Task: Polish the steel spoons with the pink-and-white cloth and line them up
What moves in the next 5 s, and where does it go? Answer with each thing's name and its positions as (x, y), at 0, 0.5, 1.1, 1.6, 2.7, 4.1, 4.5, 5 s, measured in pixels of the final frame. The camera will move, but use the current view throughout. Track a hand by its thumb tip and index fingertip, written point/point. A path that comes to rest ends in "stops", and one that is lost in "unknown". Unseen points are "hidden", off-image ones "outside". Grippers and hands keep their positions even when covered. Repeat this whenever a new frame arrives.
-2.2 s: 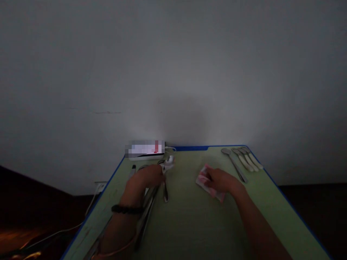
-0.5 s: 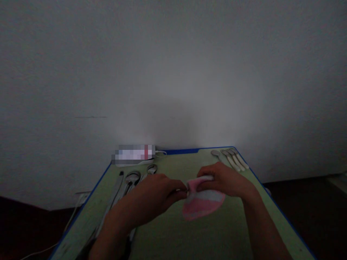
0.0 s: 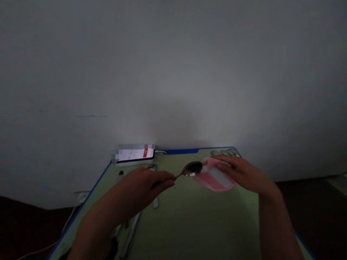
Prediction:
long-handled steel spoon: (176, 178) (171, 180) (172, 180) (176, 186) (176, 179) (189, 165) (194, 178) (198, 174)
pink-and-white striped cloth: (214, 176) (218, 180) (215, 182) (205, 189) (199, 181) (215, 153) (209, 151) (216, 147)
left hand: (173, 182)/(177, 182) (167, 183)/(172, 180) (168, 185)/(172, 182) (171, 188)/(174, 190) (171, 180)/(174, 183) (178, 174)/(178, 183) (189, 187)/(187, 195) (193, 186)/(191, 192)
right hand: (218, 167)/(208, 162) (220, 167)/(210, 164) (217, 172)/(206, 172) (203, 172)/(195, 175) (200, 170)/(196, 173) (228, 144)/(213, 138) (219, 144)/(210, 140) (230, 142)/(217, 139)

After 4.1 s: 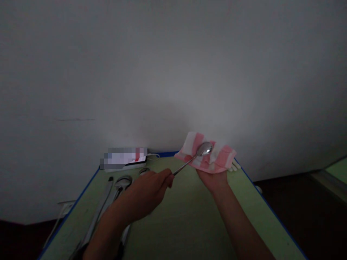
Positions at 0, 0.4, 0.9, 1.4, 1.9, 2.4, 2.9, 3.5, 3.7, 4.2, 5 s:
long-handled steel spoon: (181, 168) (186, 181) (190, 177) (184, 186) (176, 196) (174, 191) (173, 185) (174, 187) (175, 187) (177, 181) (170, 183)
pink-and-white striped cloth: (206, 155) (201, 153) (208, 149) (210, 175) (208, 212) (195, 208) (202, 201) (196, 205) (201, 199) (211, 185) (205, 176)
left hand: (170, 178)/(170, 187) (181, 190)/(179, 199) (185, 189)/(183, 196) unknown
right hand: (219, 145)/(204, 140) (210, 146)/(202, 142) (220, 143)/(208, 141) (207, 169)/(203, 168) (200, 206)/(198, 206) (184, 200)/(188, 204) (195, 194)/(197, 197) (187, 199)/(189, 201) (196, 195)/(193, 196) (210, 183)/(203, 183) (208, 172)/(203, 175)

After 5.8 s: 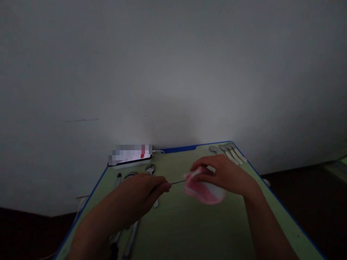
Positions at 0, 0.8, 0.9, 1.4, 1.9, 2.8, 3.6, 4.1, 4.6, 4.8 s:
long-handled steel spoon: (176, 183) (176, 179) (176, 179) (177, 177) (187, 167) (194, 170) (196, 190) (197, 193) (188, 195) (192, 192)
pink-and-white striped cloth: (203, 186) (203, 176) (201, 183) (203, 179) (205, 155) (209, 149) (203, 174) (201, 178) (187, 186) (191, 176)
left hand: (169, 185)/(167, 195) (169, 183)/(169, 191) (170, 184)/(169, 192) (170, 182)/(169, 191) (180, 175)/(181, 188) (192, 181)/(197, 184) (193, 210)/(195, 202) (195, 217)/(200, 213) (194, 208)/(195, 219) (193, 209)/(192, 226)
right hand: (195, 178)/(192, 173) (202, 171)/(196, 166) (199, 178)/(190, 171) (202, 172)/(193, 172) (217, 143)/(210, 149) (215, 140)/(212, 145) (206, 168)/(202, 172) (203, 172)/(201, 178) (190, 177)/(186, 183) (197, 165)/(192, 172)

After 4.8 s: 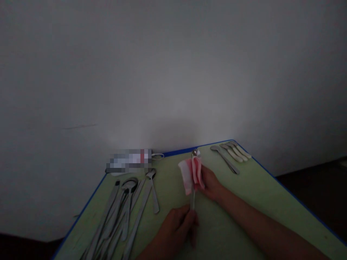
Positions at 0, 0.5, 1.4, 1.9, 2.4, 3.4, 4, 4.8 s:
long-handled steel spoon: (194, 191) (192, 192) (189, 189) (188, 191) (185, 189) (187, 190) stops
pink-and-white striped cloth: (191, 174) (196, 172) (196, 168) (195, 171) stops
left hand: (195, 209)/(196, 230) (190, 217)/(196, 223) (187, 200)/(194, 207) (188, 200)/(194, 207) (187, 201)/(192, 205) (188, 200)/(194, 208) (190, 201)/(195, 211) (191, 201)/(196, 212)
right hand: (197, 162)/(192, 170) (195, 170)/(194, 167) (201, 158)/(197, 162) (195, 163)/(193, 164) (194, 167)/(193, 167) (195, 165)/(193, 165) (203, 156)/(195, 158) (201, 157)/(196, 161)

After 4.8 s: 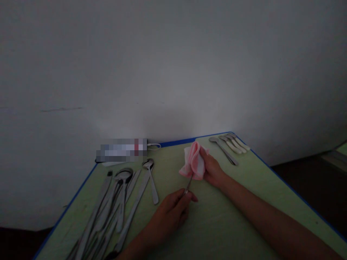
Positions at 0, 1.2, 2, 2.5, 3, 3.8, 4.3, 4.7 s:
right hand: (201, 148)/(195, 152) (195, 155)/(192, 155) (195, 154)/(193, 156) (194, 158)/(192, 156) (200, 149)/(194, 153) (199, 151)/(194, 154) (197, 153)/(194, 156) (197, 154)/(194, 157)

